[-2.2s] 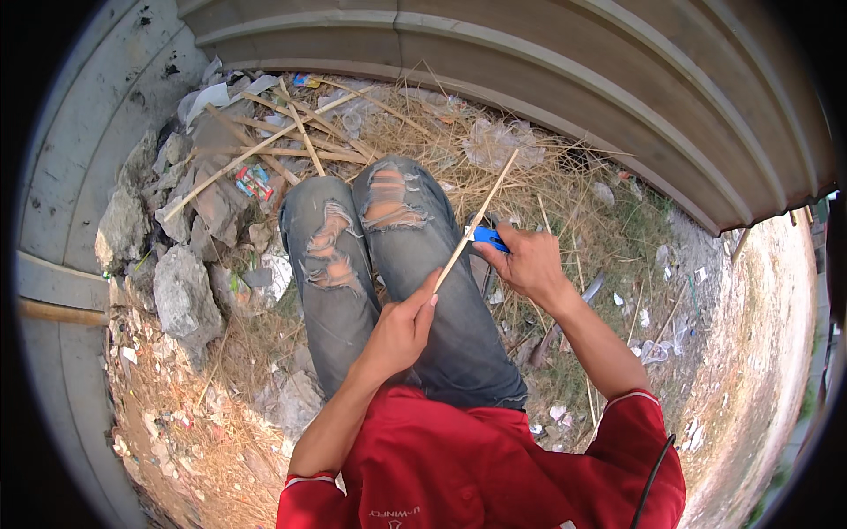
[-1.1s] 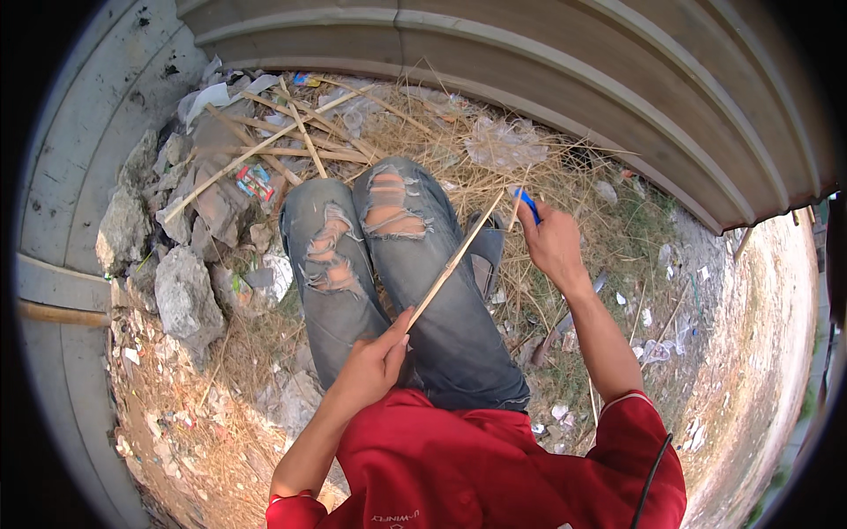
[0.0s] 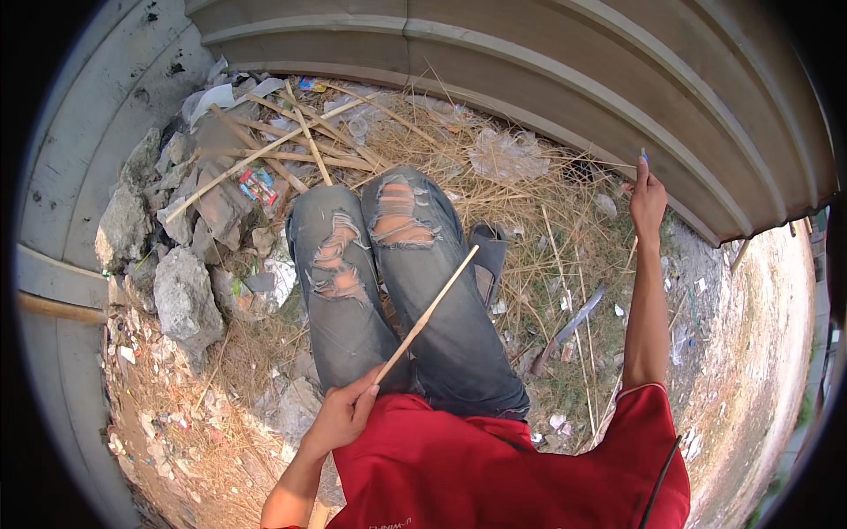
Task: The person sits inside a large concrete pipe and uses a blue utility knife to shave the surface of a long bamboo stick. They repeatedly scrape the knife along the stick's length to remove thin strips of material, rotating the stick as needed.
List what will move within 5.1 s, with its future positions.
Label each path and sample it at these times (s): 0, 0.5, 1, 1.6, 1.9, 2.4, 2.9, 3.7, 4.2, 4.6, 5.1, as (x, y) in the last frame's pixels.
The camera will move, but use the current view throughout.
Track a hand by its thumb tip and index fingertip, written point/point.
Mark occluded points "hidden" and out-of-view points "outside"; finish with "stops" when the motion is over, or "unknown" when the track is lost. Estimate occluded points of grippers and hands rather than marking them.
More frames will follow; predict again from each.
long bamboo stick: (417, 328) (441, 290) (434, 316) (426, 314) (423, 325) (427, 320) (438, 305) (428, 307) (435, 303) (432, 298) (432, 307)
blue utility knife: (643, 159) (469, 287) (569, 186) (517, 228) (569, 211) (569, 240) (473, 296) (466, 296) (491, 276) (479, 273) (533, 229)
left hand: (381, 383)/(387, 357) (401, 353)/(406, 321) (392, 373)/(398, 345) (383, 368)/(401, 355) (378, 375)/(397, 367) (380, 366)/(398, 361) (395, 347)/(402, 350) (386, 353)/(386, 366) (390, 358)/(389, 347) (395, 355)/(393, 335) (392, 368)/(391, 344)
right hand: (626, 160)/(621, 188) (463, 292)/(483, 295) (565, 193)/(572, 219) (528, 233)/(543, 243) (565, 212)/(573, 237) (559, 245)/(573, 239) (464, 303)/(483, 303) (459, 297)/(479, 299) (485, 276)/(499, 288) (465, 281)/(483, 281) (526, 233)/(537, 252)

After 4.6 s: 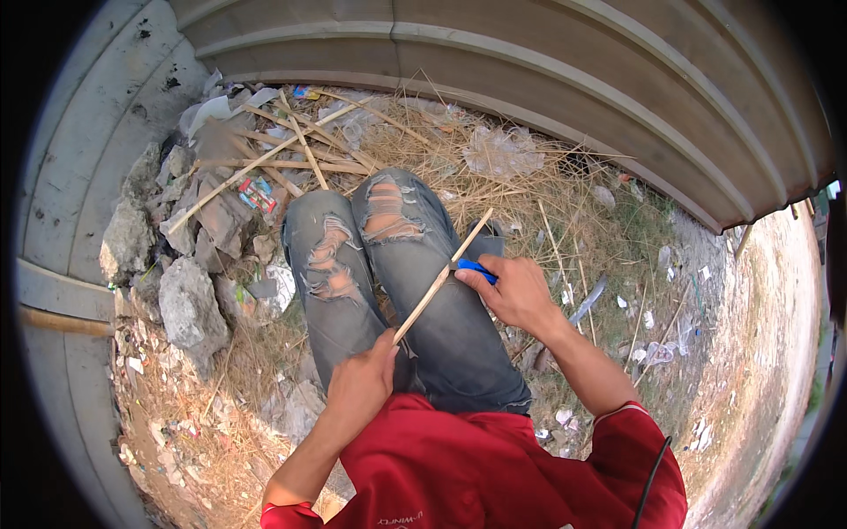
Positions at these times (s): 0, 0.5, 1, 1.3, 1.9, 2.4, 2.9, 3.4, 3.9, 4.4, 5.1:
long bamboo stick: (429, 295) (430, 304) (434, 292) (425, 310) (409, 323) (424, 307) (423, 305) (430, 297) (431, 294) (432, 290) (432, 279)
blue utility knife: (475, 268) (528, 222) (477, 264) (552, 204) (590, 183) (508, 238) (497, 231) (499, 239) (500, 248) (501, 257) (497, 272)
left hand: (394, 352)/(391, 333) (392, 365)/(391, 341) (394, 357)/(397, 326) (385, 370)/(385, 344) (372, 376)/(378, 365) (380, 359)/(389, 357) (381, 356)/(388, 354) (390, 345)/(397, 344) (393, 344)/(399, 342) (393, 339)/(397, 353) (394, 331)/(400, 337)
right hand: (461, 276)/(480, 276) (521, 227)/(534, 245) (484, 252)/(505, 263) (549, 209)/(557, 231) (572, 188)/(577, 213) (514, 237)/(497, 245) (496, 233)/(496, 259) (460, 265)/(463, 284) (449, 280)/(458, 296) (477, 260)/(479, 269) (469, 264)/(474, 270)

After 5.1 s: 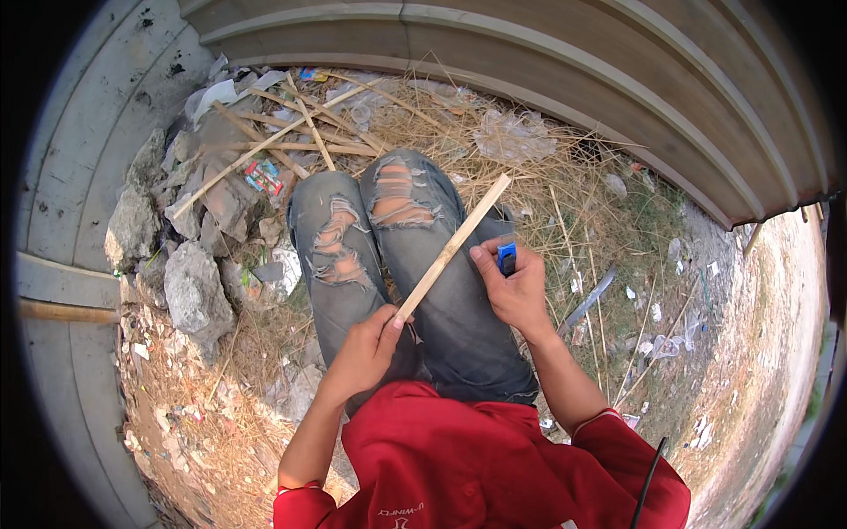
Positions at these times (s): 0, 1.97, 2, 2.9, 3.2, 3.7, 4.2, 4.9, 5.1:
long bamboo stick: (439, 264) (442, 282) (442, 283) (470, 275) (467, 252) (466, 261) (453, 275) (364, 135) (327, 114)
blue utility knife: (507, 258) (494, 241) (523, 205) (603, 180) (497, 252) (547, 203) (629, 167) (399, 44) (349, 40)
left hand: (400, 317)/(406, 324) (398, 336)/(393, 358) (396, 340)/(391, 361) (396, 357)/(395, 334) (420, 324)/(416, 310) (412, 334)/(405, 321) (385, 359)/(388, 353) (347, 168)/(384, 175) (323, 115)/(347, 100)
right hand: (479, 250)/(484, 256) (503, 236)/(515, 246) (532, 205)/(539, 223) (597, 150)/(578, 151) (494, 255)/(499, 263) (525, 211)/(534, 229) (616, 165)/(614, 192) (362, 67)/(386, 76) (324, 57)/(350, 69)

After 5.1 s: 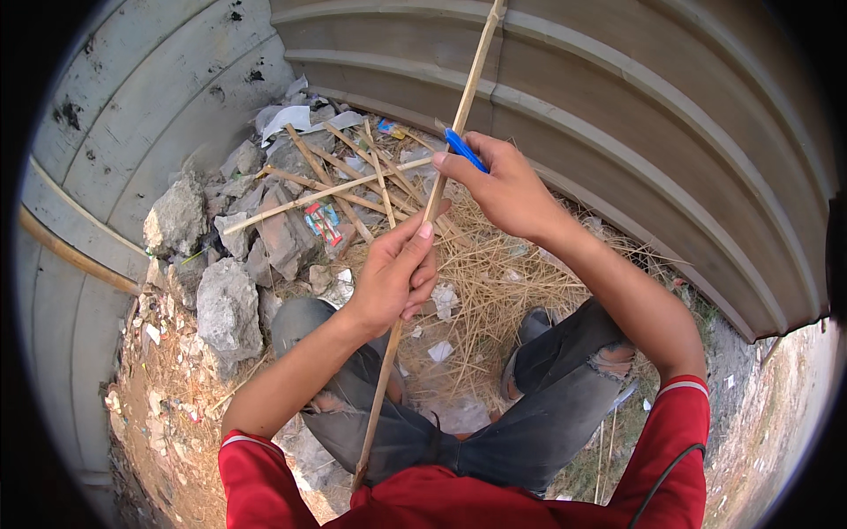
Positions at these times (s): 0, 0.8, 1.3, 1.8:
long bamboo stick: (427, 225) (438, 259) (436, 268) (435, 272)
blue utility knife: (463, 149) (513, 160) (524, 163) (545, 173)
left hand: (425, 229)/(447, 210) (427, 286)/(442, 269) (418, 299)/(435, 287) (412, 300)/(433, 296)
right hand: (437, 165)/(456, 179) (503, 155)/(521, 175) (513, 161)/(527, 184) (529, 195)/(548, 189)

